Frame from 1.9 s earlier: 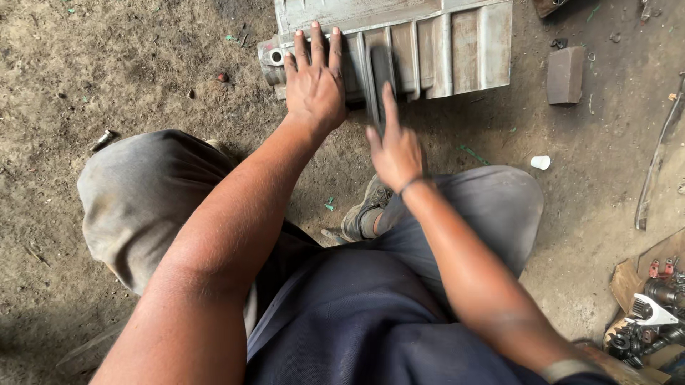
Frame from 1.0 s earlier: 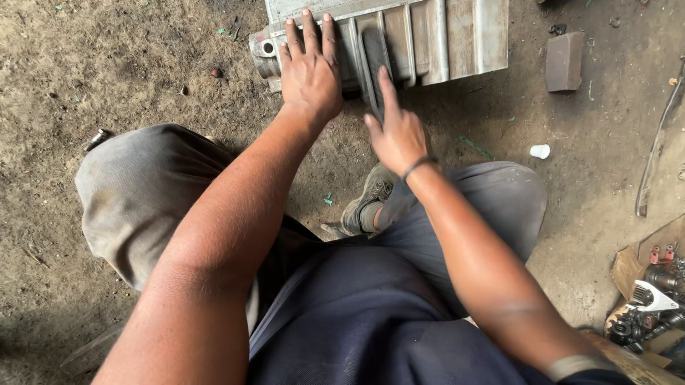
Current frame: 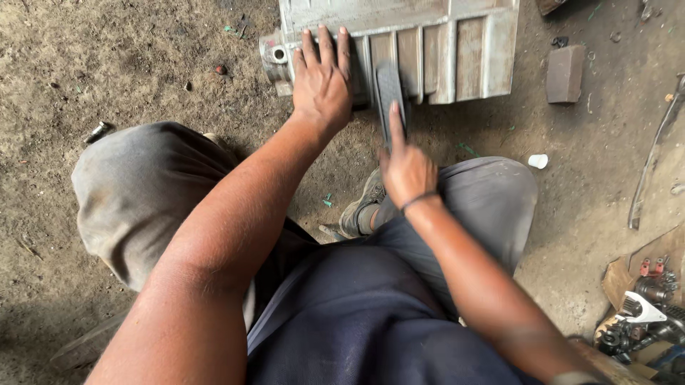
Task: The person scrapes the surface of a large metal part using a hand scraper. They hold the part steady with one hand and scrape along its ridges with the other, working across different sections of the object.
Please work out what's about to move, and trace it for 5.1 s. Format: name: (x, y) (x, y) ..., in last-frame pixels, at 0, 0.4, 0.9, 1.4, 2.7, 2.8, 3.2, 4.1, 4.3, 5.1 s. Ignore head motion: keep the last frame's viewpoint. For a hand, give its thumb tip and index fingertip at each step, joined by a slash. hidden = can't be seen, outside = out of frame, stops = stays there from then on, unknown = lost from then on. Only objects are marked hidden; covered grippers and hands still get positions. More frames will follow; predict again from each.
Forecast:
black-handled wire brush: (394, 124) (392, 121) (388, 131) (389, 132) (391, 131) (388, 109) (387, 117) (387, 108) (387, 104) (379, 74)
right hand: (379, 140)/(399, 88) (390, 147)/(399, 91) (389, 153)/(392, 94) (386, 162)/(394, 103) (386, 151)/(394, 90) (386, 148)/(394, 88) (385, 148)/(392, 87) (381, 146)/(393, 85) (380, 142)/(393, 79) (378, 129)/(389, 69)

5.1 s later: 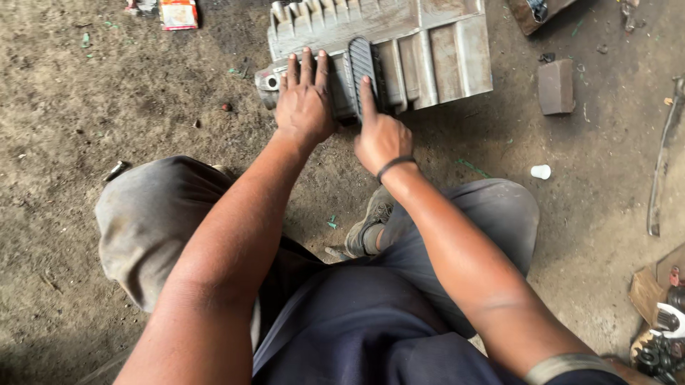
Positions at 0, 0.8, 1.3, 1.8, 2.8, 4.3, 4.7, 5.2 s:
black-handled wire brush: (368, 94) (380, 119) (375, 99) (398, 123) (373, 83) (386, 139) (388, 149) (378, 116)
right hand: (372, 146)/(376, 90) (381, 159)/(381, 100) (376, 150)/(381, 89) (387, 162)/(416, 103) (368, 117)/(381, 123) (378, 149)/(379, 159) (381, 152)/(382, 163) (374, 143)/(377, 157)

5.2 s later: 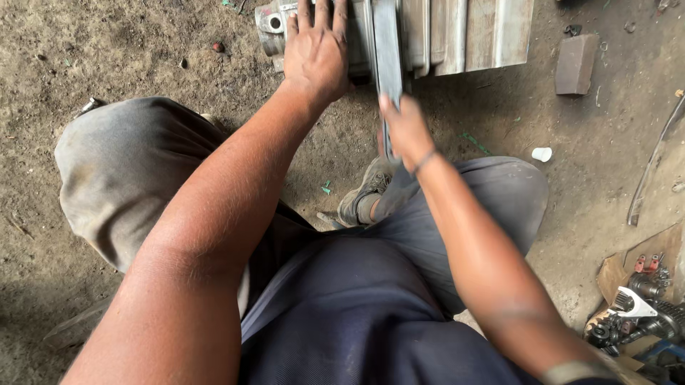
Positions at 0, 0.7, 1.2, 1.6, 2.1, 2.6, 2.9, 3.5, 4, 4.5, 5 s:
black-handled wire brush: (390, 77) (393, 124) (393, 100) (394, 111) (390, 75) (389, 62) (393, 104) (392, 72) (392, 87) (393, 115) (394, 118)
left hand: (349, 83)/outside (349, 81)/outside (337, 73)/outside (344, 79)/outside (348, 83)/outside (348, 86)/outside (346, 80)/outside (349, 83)/outside (348, 83)/outside (340, 75)/outside (340, 71)/outside
right hand: (382, 107)/(383, 124) (383, 121)/(383, 138) (385, 112)/(384, 126) (384, 115)/(384, 130) (382, 101)/(382, 115) (383, 99)/(387, 119) (383, 111)/(391, 126) (385, 107)/(395, 120) (384, 110)/(395, 119) (383, 116)/(395, 126) (385, 117)/(392, 131)

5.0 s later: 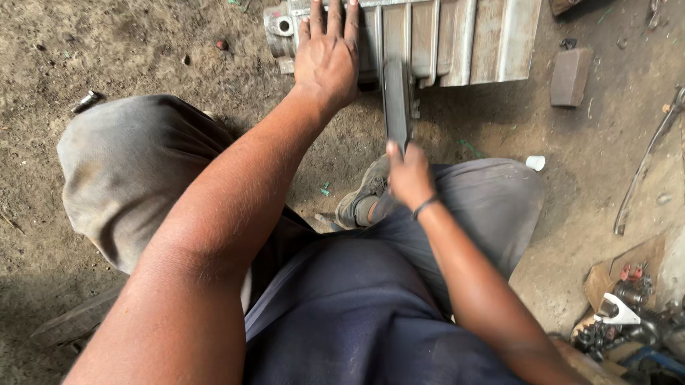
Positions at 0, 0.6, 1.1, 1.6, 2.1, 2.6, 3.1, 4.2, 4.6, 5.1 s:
black-handled wire brush: (397, 124) (395, 77) (395, 79) (397, 105) (395, 122) (397, 105) (393, 76) (374, 77) (367, 69) (357, 63)
left hand: (346, 75)/outside (350, 85)/(348, 0) (348, 82)/outside (347, 82)/outside (346, 78)/outside (346, 79)/outside (347, 86)/outside (362, 76)/(348, 32) (382, 90)/(350, 35) (367, 72)/(341, 23)
right hand: (388, 122)/(394, 136) (387, 116)/(392, 131) (386, 115)/(395, 127) (387, 118)/(398, 129) (388, 123)/(399, 131) (388, 123)/(399, 133) (387, 116)/(395, 127) (369, 103)/(375, 109) (359, 96)/(361, 99) outside

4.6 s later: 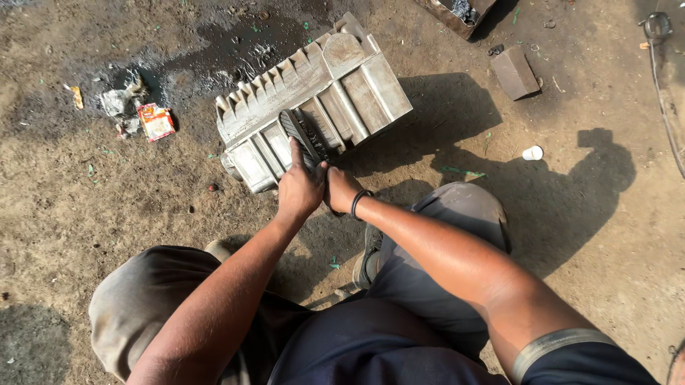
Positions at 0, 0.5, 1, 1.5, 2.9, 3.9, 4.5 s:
black-handled wire brush: (309, 156) (301, 155) (313, 181) (312, 200) (315, 203) (304, 163) (318, 192)
left hand: (325, 166)/(285, 140) (309, 158)/(277, 135) (318, 173)/(285, 156) (320, 184)/(284, 159) (321, 191)/(286, 165) (322, 173)/(281, 154) (324, 176)/(281, 152)
right hand: (314, 177)/(319, 178) (350, 71)/(365, 42) (305, 95)/(318, 61) (308, 97)/(320, 70) (310, 89)/(323, 66) (310, 86)/(322, 60) (313, 90)/(325, 70)

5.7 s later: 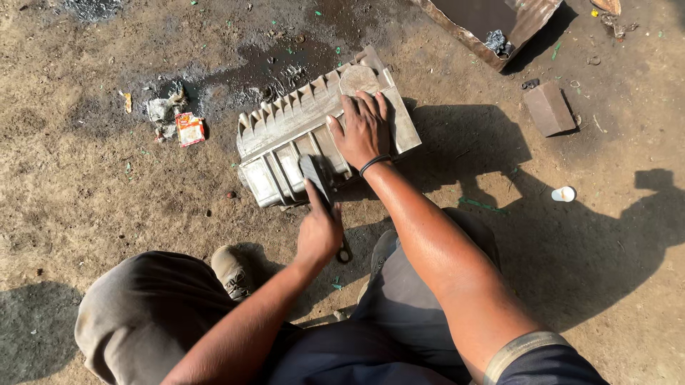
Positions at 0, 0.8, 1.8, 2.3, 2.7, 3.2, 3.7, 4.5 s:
black-handled wire brush: (323, 206) (314, 189) (325, 212) (318, 195) (313, 185) (311, 173) (321, 196) (311, 175)
left hand: (334, 198)/(295, 173) (330, 189)/(292, 166) (334, 202)/(293, 177) (332, 196)/(291, 171) (332, 195)/(291, 170) (330, 187)/(288, 163) (334, 198)/(293, 173) (328, 183)/(287, 162)

